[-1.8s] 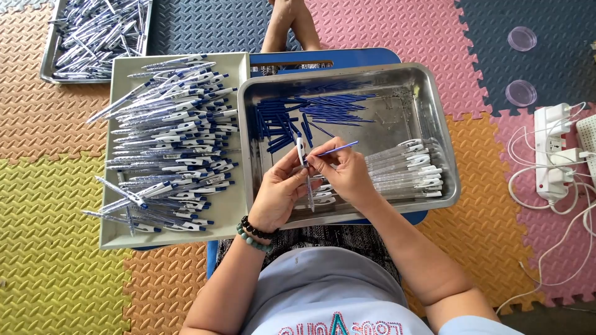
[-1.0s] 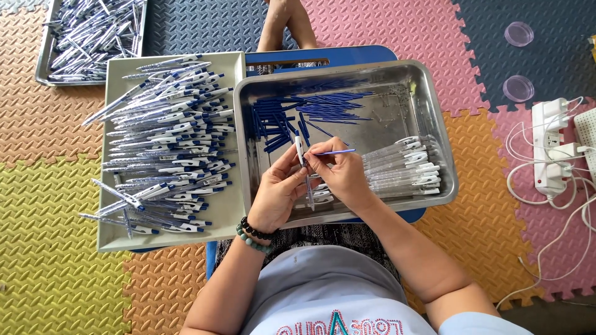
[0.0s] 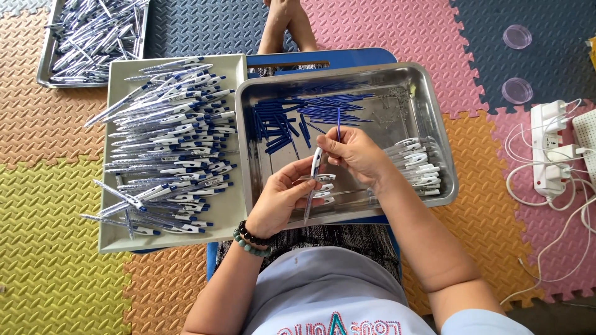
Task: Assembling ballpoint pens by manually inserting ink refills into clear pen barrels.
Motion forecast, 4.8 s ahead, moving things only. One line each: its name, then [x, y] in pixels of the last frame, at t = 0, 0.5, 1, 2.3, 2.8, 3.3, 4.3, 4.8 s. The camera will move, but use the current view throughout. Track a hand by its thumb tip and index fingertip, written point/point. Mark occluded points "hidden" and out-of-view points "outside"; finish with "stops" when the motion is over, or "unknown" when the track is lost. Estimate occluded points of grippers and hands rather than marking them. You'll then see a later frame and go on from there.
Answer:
clear pen with white clip: [312, 184] [314, 185] [312, 187] [311, 198] [307, 207] [307, 198] hidden hidden
thin blue ink refill: [339, 130] [346, 123] [339, 129] [328, 134] [361, 108] [336, 147] [368, 89] [368, 110]
thin blue ink refill: hidden hidden hidden [315, 156] [339, 137] [353, 174] [328, 135] [328, 135]
left hand: [316, 182]/[316, 157] [318, 184]/[319, 160] [317, 184]/[319, 160] [310, 189]/[305, 150] [309, 196]/[312, 157] [308, 194]/[310, 155] [212, 170]/[217, 161] [179, 160]/[180, 150]
right hand: [315, 136]/[323, 146] [327, 130]/[320, 131] [317, 139]/[318, 141] [311, 132]/[315, 142] [349, 100]/[346, 112] [318, 152]/[320, 153] [358, 95]/[356, 92] [364, 99]/[357, 124]

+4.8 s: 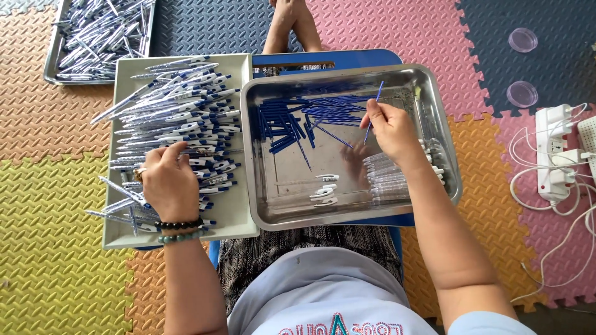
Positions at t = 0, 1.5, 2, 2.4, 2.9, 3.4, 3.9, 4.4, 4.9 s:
clear pen with white clip: hidden [309, 175] [309, 172] [309, 173] [308, 173] [311, 176] [318, 184] [321, 191] [317, 198]
thin blue ink refill: [373, 112] [357, 144] [342, 172] [340, 175] [339, 177] [337, 185] [360, 143] [365, 140] [363, 115]
blue pen plunger: hidden [296, 140] [300, 143] [301, 142] [300, 142] [309, 139] [323, 146] [330, 150] [338, 141]
left hand: [184, 159]/[184, 148] [310, 170]/[305, 143] [314, 174]/[305, 142] [316, 174]/[307, 142] [316, 174]/[306, 142] [316, 172]/[311, 146] [324, 181]/[323, 155] [326, 187]/[329, 162] [322, 190]/[325, 166]
right hand: [369, 100]/[361, 125] [329, 147]/[337, 145] [313, 171]/[320, 170] [312, 172]/[319, 172] [310, 171]/[318, 172] [312, 172]/[316, 174] [326, 143]/[326, 150] [332, 144]/[328, 145] [335, 124]/[337, 129]

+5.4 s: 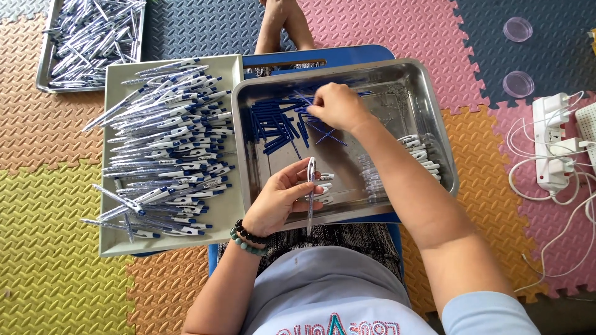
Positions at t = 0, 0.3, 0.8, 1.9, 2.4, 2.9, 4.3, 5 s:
thin blue ink refill: [310, 101] [305, 94] hidden [381, 91] [409, 86] [417, 77] [339, 137] [337, 154]
left hand: [313, 184]/[313, 158] [312, 184]/[312, 159] [305, 176]/[305, 151] [310, 194]/[317, 169] [270, 179]/[280, 174] [199, 169]/[202, 161] [297, 162]/[294, 139] [307, 169]/[299, 139]
right hand: [312, 108]/[314, 111] [308, 103]/[309, 98] [306, 140]/[299, 146] [372, 95]/[377, 93] [403, 90]/[406, 90] [409, 82]/[411, 81] [315, 145]/[325, 139] [308, 158]/[320, 154]

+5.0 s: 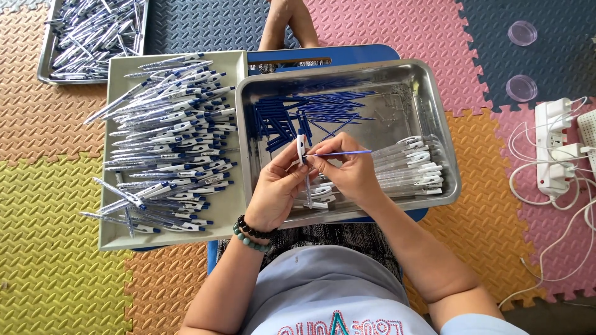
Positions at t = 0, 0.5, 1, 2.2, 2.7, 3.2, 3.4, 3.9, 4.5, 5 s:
clear pen with white clip: [304, 170] [304, 169] [305, 171] [315, 180] [316, 183] [314, 183] [315, 184] [316, 184] [303, 189] [306, 191]
thin blue ink refill: [340, 154] [338, 158] [339, 163] [357, 129] [359, 128] [359, 129] [359, 129] [358, 126] [362, 113] [332, 144]
blue pen plunger: [300, 132] [297, 131] [298, 132] [325, 141] [328, 136] [324, 143] [325, 141] [328, 138] [331, 135] hidden
left hand: [309, 167]/[301, 138] [307, 167]/[298, 138] [308, 168]/[299, 140] [322, 177]/[321, 152] [321, 179]/[321, 154] [320, 179]/[319, 153] [322, 180]/[320, 155] [324, 181]/[322, 156] [307, 189]/[308, 157] [306, 180]/[300, 152]
right hand: [311, 157]/[323, 153] [308, 160]/[319, 157] [306, 161]/[317, 160] [323, 133]/[322, 137] [332, 126]/[322, 127] [322, 135]/[324, 137] [321, 135]/[328, 140] [318, 139]/[331, 143] [328, 113]/[344, 122] [304, 137]/[308, 159]

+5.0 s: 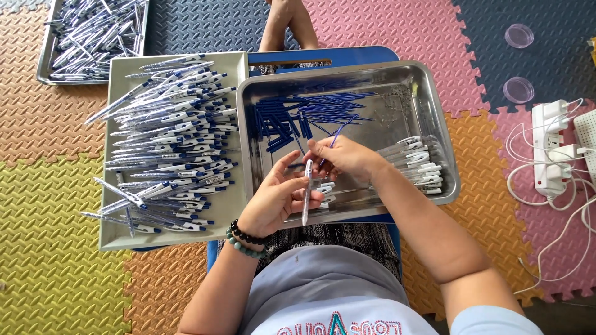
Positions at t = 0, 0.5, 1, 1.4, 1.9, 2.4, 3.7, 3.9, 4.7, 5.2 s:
clear pen with white clip: [306, 192] [308, 198] [303, 200] [309, 197] [300, 184] [305, 179] hidden hidden hidden hidden
clear pen with white clip: hidden hidden hidden hidden hidden hidden [201, 179] [200, 178] [295, 168] [292, 167]
thin blue ink refill: [332, 145] [342, 136] [357, 129] hidden hidden hidden hidden hidden hidden hidden
thin blue ink refill: hidden hidden hidden hidden hidden hidden [301, 143] [302, 142] [333, 124] [323, 136]
thin blue ink refill: hidden [318, 152] [326, 145] [326, 133] hidden hidden hidden hidden hidden hidden
left hand: [307, 181]/[300, 153] [309, 186]/[309, 155] [306, 188]/[308, 156] [311, 185]/[310, 154] [299, 173]/[305, 166] [315, 183]/[316, 172] [216, 182]/[217, 175] [216, 181]/[217, 176] [281, 144]/[286, 133] [289, 157]/[285, 137]
right hand: [305, 138]/[308, 160] [319, 127]/[321, 144] [332, 120]/[332, 134] [316, 119]/[336, 85] [313, 149]/[303, 158] [366, 108]/[372, 107] [307, 156]/[314, 155] [312, 152]/[321, 151] [313, 141]/[316, 138] [307, 149]/[310, 148]

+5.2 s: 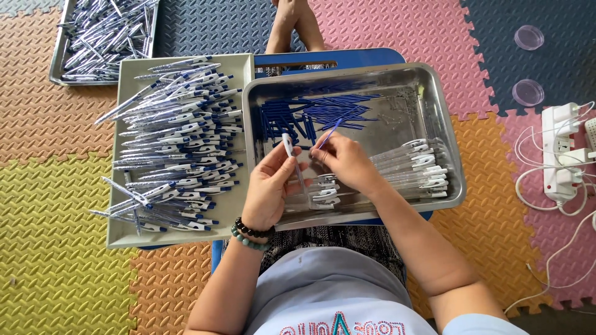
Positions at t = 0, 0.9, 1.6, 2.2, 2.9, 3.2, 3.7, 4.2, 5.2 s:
clear pen with white clip: [296, 168] [306, 170] [306, 171] [308, 173] [318, 180] [319, 184] stops
thin blue ink refill: [328, 138] [337, 167] [338, 169] [334, 186] [345, 132] stops
left hand: [293, 159]/[290, 139] [308, 170]/[299, 144] [309, 170]/[299, 144] [309, 169]/[302, 145] [322, 178]/[320, 155] [324, 181]/[323, 157] stops
right hand: [312, 151]/[315, 150] [308, 169]/[316, 164] [309, 167]/[318, 164] [309, 172]/[314, 175] [326, 133]/[326, 146] [322, 139]/[327, 145] [320, 139]/[324, 145] [322, 135]/[322, 140] [327, 135]/[322, 138]

